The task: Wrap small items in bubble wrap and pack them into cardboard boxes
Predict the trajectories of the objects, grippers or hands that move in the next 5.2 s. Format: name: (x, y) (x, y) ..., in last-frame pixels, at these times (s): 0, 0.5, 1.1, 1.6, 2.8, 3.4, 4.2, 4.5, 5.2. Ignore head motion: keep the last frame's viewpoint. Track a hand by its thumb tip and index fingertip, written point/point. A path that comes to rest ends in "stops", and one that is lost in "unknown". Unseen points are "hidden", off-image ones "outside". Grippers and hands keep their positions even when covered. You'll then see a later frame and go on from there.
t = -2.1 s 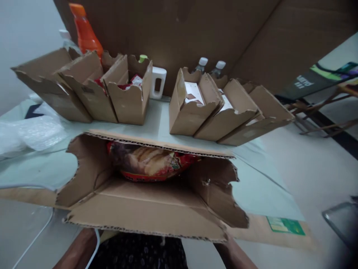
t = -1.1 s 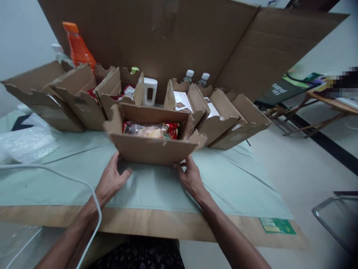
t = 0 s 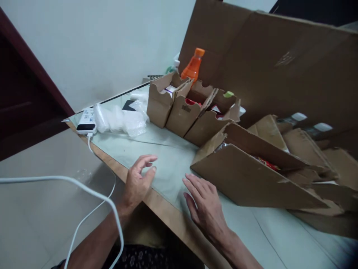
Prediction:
cardboard box with rice cracker bag: (255, 170) (255, 170) (255, 170) (255, 170) (255, 170) (255, 170) (255, 170) (244, 170) (237, 158)
bubble wrap sheet: (112, 120) (112, 120) (106, 118) (132, 123) (220, 259) (220, 240) (225, 235) (225, 235) (226, 231)
left hand: (156, 169)/(159, 161) (144, 169)/(150, 163) (145, 170)/(150, 162) (146, 171)/(145, 159) (204, 229)/(193, 215) (199, 200)/(194, 199) (200, 189)/(197, 174) (215, 183)/(207, 156) (204, 219)/(213, 207)
right hand: (184, 192)/(177, 180) (125, 121)/(120, 115) (103, 124)/(99, 115) (142, 113)/(140, 119) outside/(253, 255) outside/(249, 237) (263, 237)/(258, 221) (260, 204)/(255, 194) (233, 229)/(226, 211)

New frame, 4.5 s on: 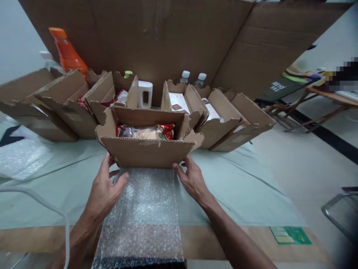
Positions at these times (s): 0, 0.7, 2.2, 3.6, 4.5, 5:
bubble wrap sheet: (143, 217) (143, 211) (140, 202) (147, 217) (148, 205) (149, 209)
left hand: (128, 170)/(115, 147) (127, 212)/(133, 194) (108, 206)/(109, 209) (132, 266)/(148, 253) (137, 223)/(137, 208) (137, 211)/(141, 202)
right hand: (175, 162)/(173, 154) (153, 203)/(144, 190) (169, 209)/(171, 185) (160, 240)/(153, 234) (153, 242)/(145, 227) (158, 207)/(157, 195)

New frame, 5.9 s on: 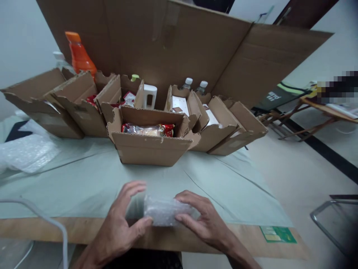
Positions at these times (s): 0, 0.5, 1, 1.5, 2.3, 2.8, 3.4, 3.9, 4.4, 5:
cardboard box with rice cracker bag: (151, 138) (150, 139) (149, 139) (152, 137) (155, 152) (163, 181) (129, 157) (141, 152) (149, 151) (154, 141)
bubble wrap sheet: (165, 211) (207, 118) (187, 130) (174, 137) (186, 153) (188, 175) (150, 132) (153, 132) (154, 128) (158, 122)
left hand: (146, 208)/(148, 190) (131, 156)/(137, 156) (132, 159)/(135, 156) (125, 155)/(105, 133) (126, 187)/(110, 162) (131, 231)/(113, 204) (136, 220)/(123, 197) (148, 218)/(151, 196) (135, 185)/(120, 162) (144, 165)/(139, 152)
right hand: (177, 213)/(173, 205) (218, 123)/(217, 108) (169, 141)/(168, 148) (208, 154)/(208, 144) (184, 170)/(184, 164) (205, 184)/(195, 167) (165, 129)/(161, 115) (167, 138)/(159, 135) unknown

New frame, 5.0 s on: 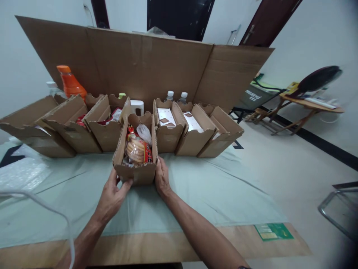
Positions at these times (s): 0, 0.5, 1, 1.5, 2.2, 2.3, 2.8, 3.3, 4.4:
cardboard box with rice cracker bag: (136, 151) (140, 128) (142, 111) stops
cardboard box with maroon and white pouches: (107, 123) (107, 123) (107, 123) (92, 142) (127, 185) (140, 170) (155, 149) stops
bubble wrap sheet: (144, 133) (146, 115) (144, 113) stops
bubble wrap sheet: hidden hidden (21, 175) (21, 175) (21, 175) (21, 175) (21, 175) (21, 175) (116, 208)
left hand: (131, 175)/(127, 163) (136, 146)/(129, 139) (95, 202)/(95, 194) (68, 207)/(60, 196) (102, 208)/(94, 191) (114, 192)/(105, 174) (108, 202)/(109, 189) (92, 211)/(98, 200) (90, 211)/(93, 206)
right hand: (157, 159)/(152, 156) (153, 161)/(152, 156) (125, 146)/(121, 133) (106, 156)/(102, 158) (152, 218)/(160, 183) (158, 198)/(164, 173) (178, 182)/(178, 181) (60, 186)/(51, 187) (136, 185)/(130, 189)

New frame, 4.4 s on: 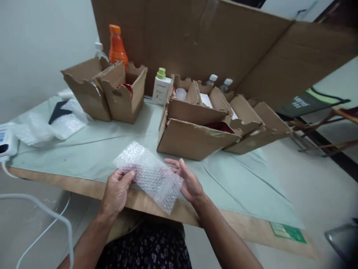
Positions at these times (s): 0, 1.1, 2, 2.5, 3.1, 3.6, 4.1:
bubble wrap sheet: (150, 175) (141, 171) (141, 171) (140, 177) (141, 181) (217, 176) (247, 123)
left hand: (135, 170)/(133, 168) (129, 194)/(133, 183) (130, 181)/(133, 174) (129, 183)/(133, 174) (136, 183)/(124, 166) (179, 153)/(187, 128) (172, 145)/(180, 141)
right hand: (178, 158)/(166, 162) (160, 189)/(155, 181) (150, 181)/(145, 174) (148, 186)/(143, 179) (148, 189)/(145, 180) (206, 176)/(207, 173) (250, 128)/(249, 123)

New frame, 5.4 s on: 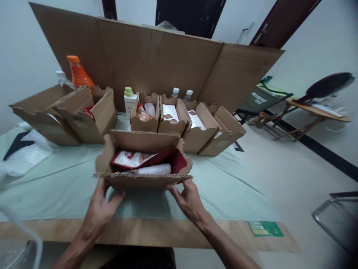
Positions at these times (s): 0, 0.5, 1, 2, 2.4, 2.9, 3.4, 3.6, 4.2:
cardboard box with maroon and white pouches: (144, 161) (145, 164) (93, 157) (110, 130) (114, 114) stops
cardboard box with red packet: (89, 114) (89, 114) (89, 114) (89, 114) (89, 114) (89, 114) (77, 126) (78, 164) (125, 163)
bubble wrap sheet: (152, 170) (153, 172) (109, 143) (121, 122) (123, 109) hidden hidden hidden hidden
left hand: (120, 182)/(114, 167) (118, 193)/(113, 178) (99, 204)/(75, 185) (119, 169)/(108, 150) (122, 161)/(119, 144) (82, 191)/(86, 183) (59, 192)/(53, 181) (54, 196)/(34, 186) (95, 187)/(89, 174)
right hand: (167, 178)/(167, 173) (170, 182)/(174, 179) (128, 146)/(127, 127) (131, 149)/(128, 145) (131, 148)/(128, 146) (106, 140)/(100, 135) (71, 137)/(70, 142) (92, 182)/(85, 185) (143, 189)/(147, 170)

